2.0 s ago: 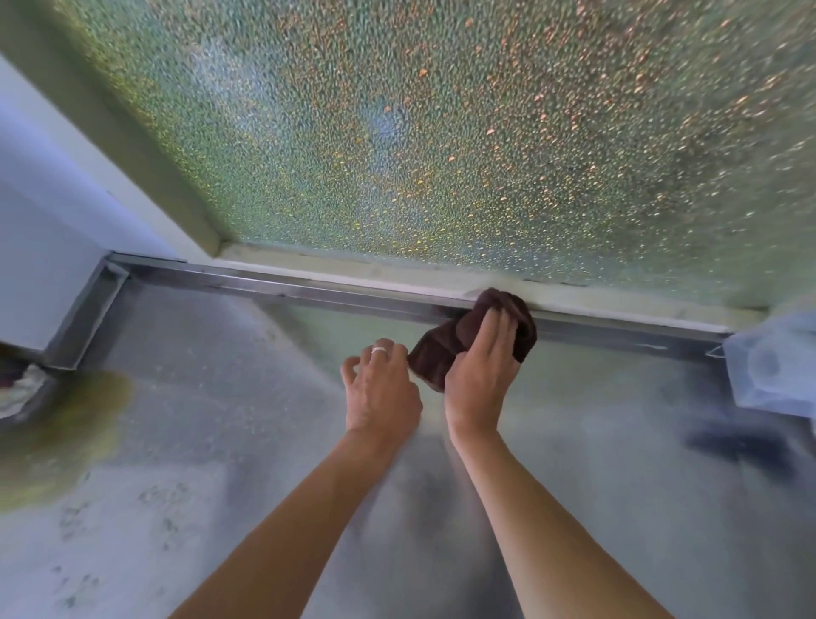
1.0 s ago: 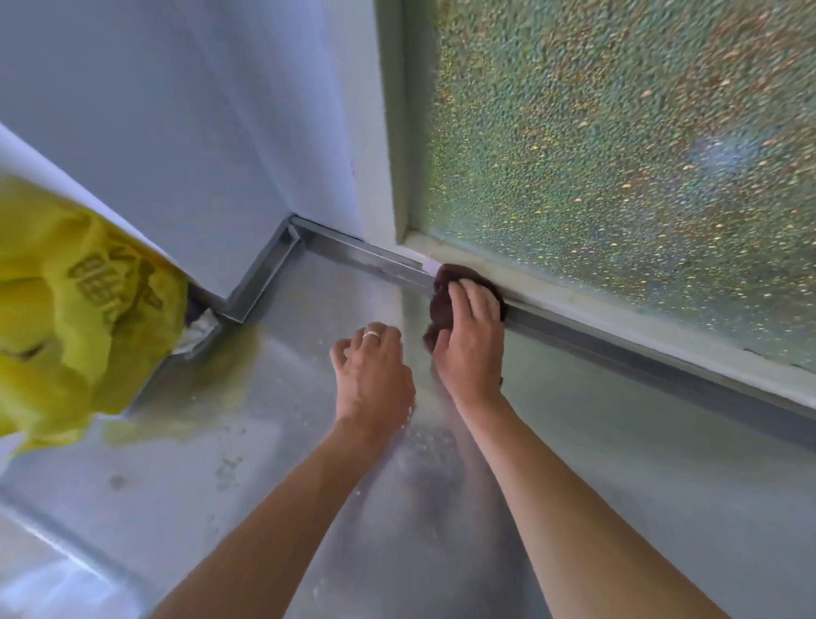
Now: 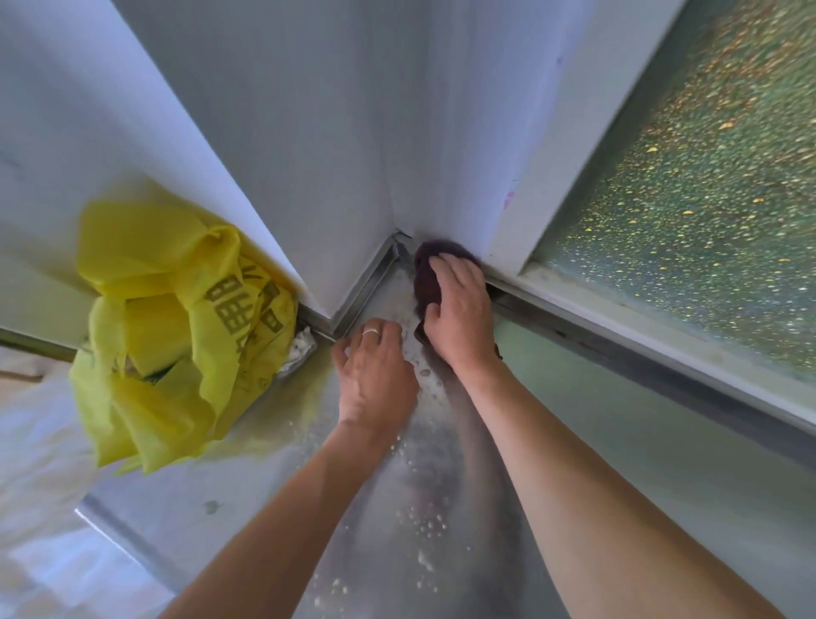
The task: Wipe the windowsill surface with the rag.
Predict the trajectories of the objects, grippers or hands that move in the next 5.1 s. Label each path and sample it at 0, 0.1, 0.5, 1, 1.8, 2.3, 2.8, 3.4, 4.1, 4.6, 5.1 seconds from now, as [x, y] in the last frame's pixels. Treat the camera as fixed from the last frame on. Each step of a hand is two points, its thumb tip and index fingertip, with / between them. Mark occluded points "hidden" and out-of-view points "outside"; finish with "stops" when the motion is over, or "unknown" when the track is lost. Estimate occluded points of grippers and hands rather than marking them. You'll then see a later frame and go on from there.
dark brown rag: [440, 287] [405, 308] [415, 313] [422, 364] [496, 502] [637, 551] [470, 517] [518, 553] [402, 450] [355, 458] [281, 455]
left hand: [394, 351]/[395, 334] [390, 357]/[392, 336] [366, 359]/[370, 341] [388, 404]/[390, 386] [423, 540]/[439, 508] [422, 541]/[424, 507] [426, 539]/[426, 498] [421, 538]/[426, 501] [307, 513]/[319, 469] [243, 510]/[252, 474] [236, 511]/[233, 478]
right hand: [442, 307]/[435, 265] [412, 320]/[393, 288] [395, 315]/[403, 284] [418, 372]/[407, 351] [481, 524]/[470, 480] [626, 562]/[638, 521] [465, 544]/[456, 489] [500, 582]/[517, 521] [380, 443]/[390, 389] [343, 463]/[349, 416] [256, 488]/[255, 446]

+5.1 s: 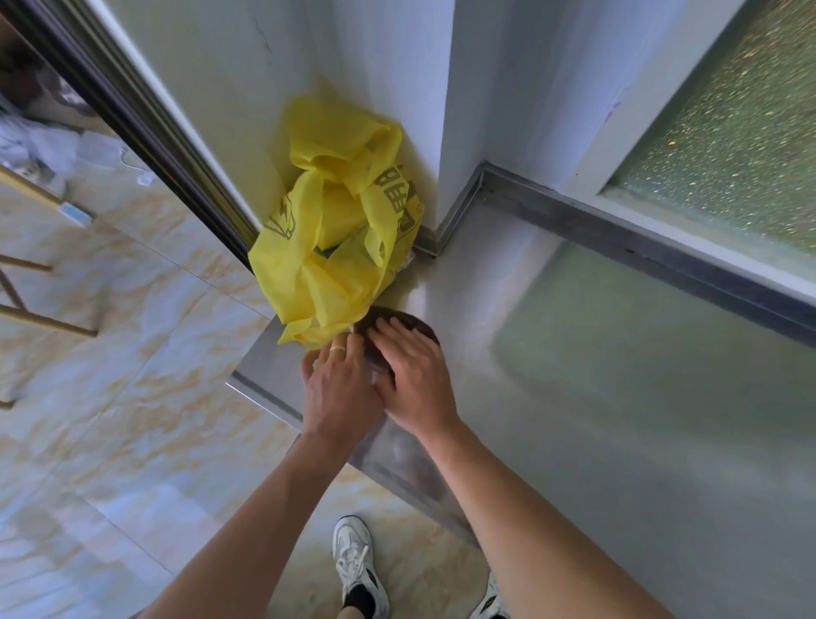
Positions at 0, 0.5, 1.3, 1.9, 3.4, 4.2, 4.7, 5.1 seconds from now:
dark brown rag: [398, 340] [505, 363] [551, 460] [397, 354] [417, 392] [481, 462] [683, 481] [615, 510]
left hand: [365, 382]/[360, 355] [437, 415]/[438, 383] [469, 448]/[477, 409] [319, 385]/[330, 369] [313, 389]/[323, 366] [419, 436]/[424, 407] [483, 437]/[492, 427] [457, 450]/[472, 432]
right hand: [379, 364]/[374, 333] [496, 392]/[496, 347] [522, 496]/[546, 443] [385, 383]/[390, 339] [389, 395]/[389, 357] [449, 470]/[428, 441] [667, 485]/[696, 450] [608, 511]/[634, 484]

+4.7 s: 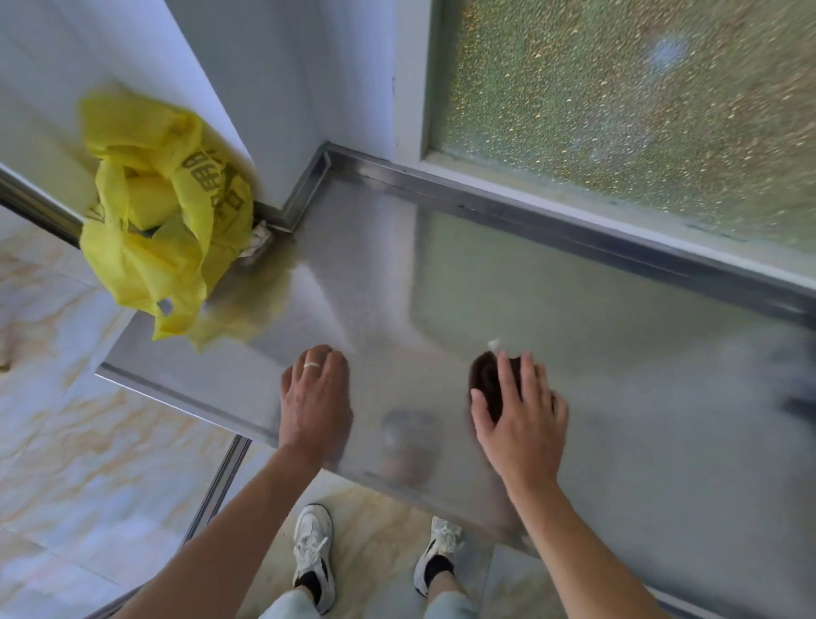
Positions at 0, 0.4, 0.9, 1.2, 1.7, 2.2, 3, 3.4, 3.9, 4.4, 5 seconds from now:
dark brown rag: [500, 387] [446, 419] [274, 408] [356, 444] [625, 529] [807, 537] [741, 442] [582, 402] [640, 370] [458, 342] [518, 312]
left hand: [336, 381]/[342, 371] [317, 396]/[326, 379] [239, 390]/[247, 374] [332, 424]/[343, 399] [545, 476]/[551, 449] [607, 466]/[620, 445] [572, 392]/[574, 363] [538, 374]/[547, 370] [439, 357]/[448, 336] [420, 348]/[421, 332] [317, 348]/[324, 330]
right hand: [486, 392]/[511, 361] [439, 421]/[461, 396] [248, 405]/[240, 379] [348, 423]/[346, 397] [641, 510]/[646, 477] outside [754, 429]/[784, 425] [583, 407]/[598, 369] [629, 362]/[662, 342] [451, 354]/[442, 314] [502, 320]/[522, 290]

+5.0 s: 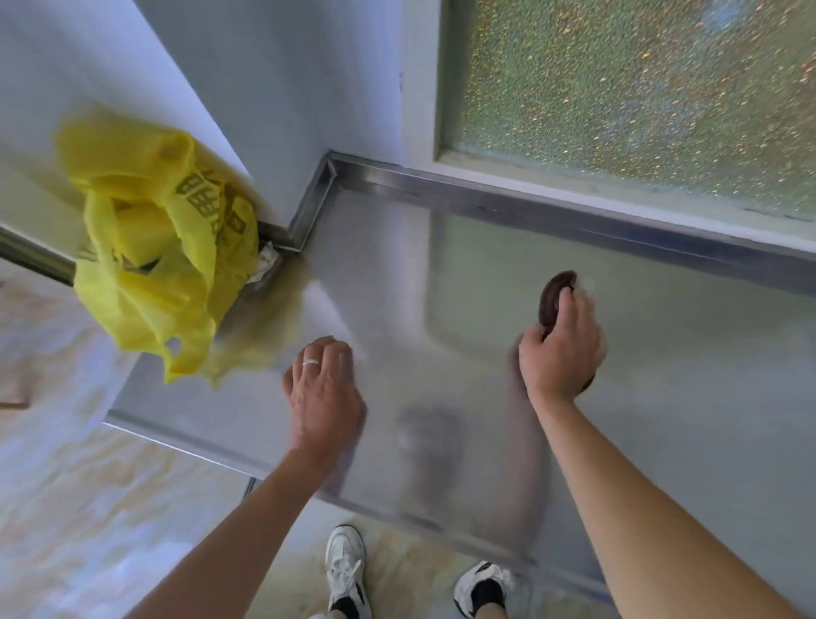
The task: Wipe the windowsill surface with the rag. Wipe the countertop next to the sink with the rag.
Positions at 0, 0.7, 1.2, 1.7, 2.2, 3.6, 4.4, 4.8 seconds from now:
dark brown rag: [558, 322] [256, 365] [293, 455] [432, 371] [365, 489] outside outside hidden
left hand: [341, 378]/[347, 358] [220, 385]/[213, 372] [238, 407]/[233, 391] [287, 414]/[287, 403] [305, 430]/[311, 407] outside outside unknown
right hand: [541, 331]/[562, 297] [254, 369]/[234, 351] [285, 451]/[264, 464] [441, 383]/[437, 343] [356, 487]/[326, 480] outside unknown

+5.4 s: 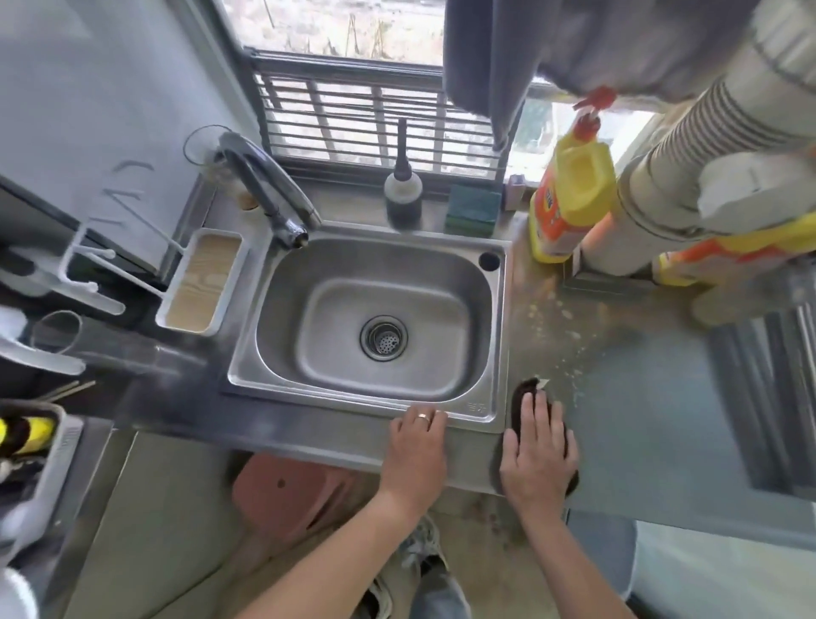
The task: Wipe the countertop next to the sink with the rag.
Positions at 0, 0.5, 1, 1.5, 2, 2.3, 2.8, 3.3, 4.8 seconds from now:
dark brown rag: [535, 431] [539, 399] [551, 324] [684, 373] [604, 407] [546, 428] [672, 438] [715, 379] [650, 363]
left hand: [430, 456]/[443, 432] [493, 409]/[496, 398] [508, 371]/[509, 355] [543, 397]/[544, 374] [521, 396]/[532, 374] [509, 401]/[512, 385] [562, 416]/[577, 394] [592, 384]/[596, 361] [616, 346]/[618, 351]
right hand: [514, 433]/[531, 402] [511, 395]/[523, 361] [528, 324]/[535, 290] [663, 369]/[682, 343] [574, 406]/[594, 368] [513, 431]/[524, 390] [648, 442]/[666, 405] [686, 365]/[712, 342] [650, 357]/[650, 326]

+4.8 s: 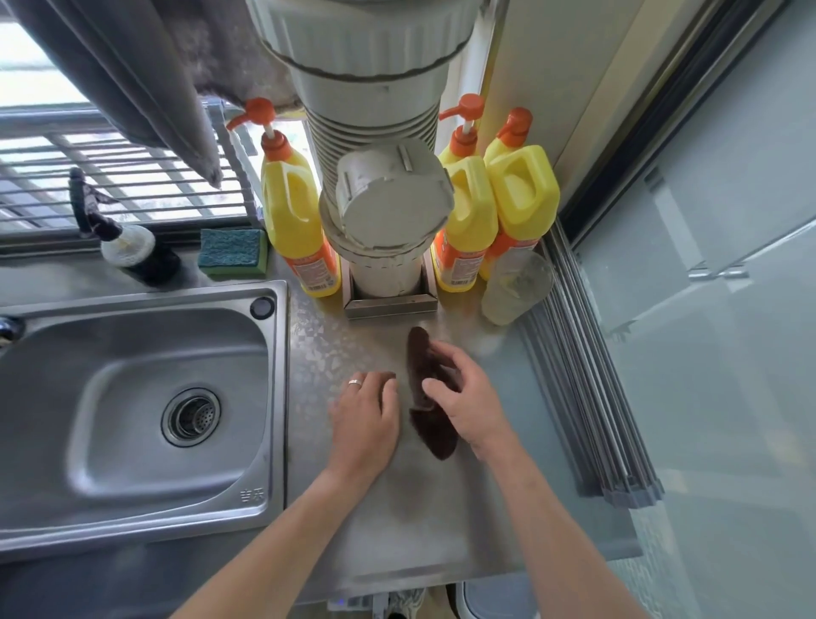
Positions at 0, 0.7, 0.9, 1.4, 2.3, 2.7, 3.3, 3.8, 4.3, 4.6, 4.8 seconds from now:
dark brown rag: [431, 391] [415, 369] [417, 378] [450, 357] [467, 359] [462, 401] [544, 442] [507, 371] [427, 352] [346, 359] [334, 345]
left hand: [390, 382]/[400, 384] [404, 385]/[390, 354] [398, 351]/[396, 352] [352, 407]/[352, 377] [342, 414]/[352, 379] [350, 420]/[352, 376] [352, 418]/[352, 378] [351, 416]/[351, 378] [346, 422]/[350, 377] [297, 423]/[297, 386] [282, 433]/[285, 389]
right hand: [428, 384]/[427, 348] [433, 379]/[456, 358] [440, 363]/[436, 348] [425, 363]/[471, 334] [466, 367]/[467, 328] [445, 410]/[466, 372] [533, 449]/[558, 413] [489, 368]/[509, 335] [409, 350]/[417, 321] [329, 366]/[331, 334] [317, 348]/[327, 322]

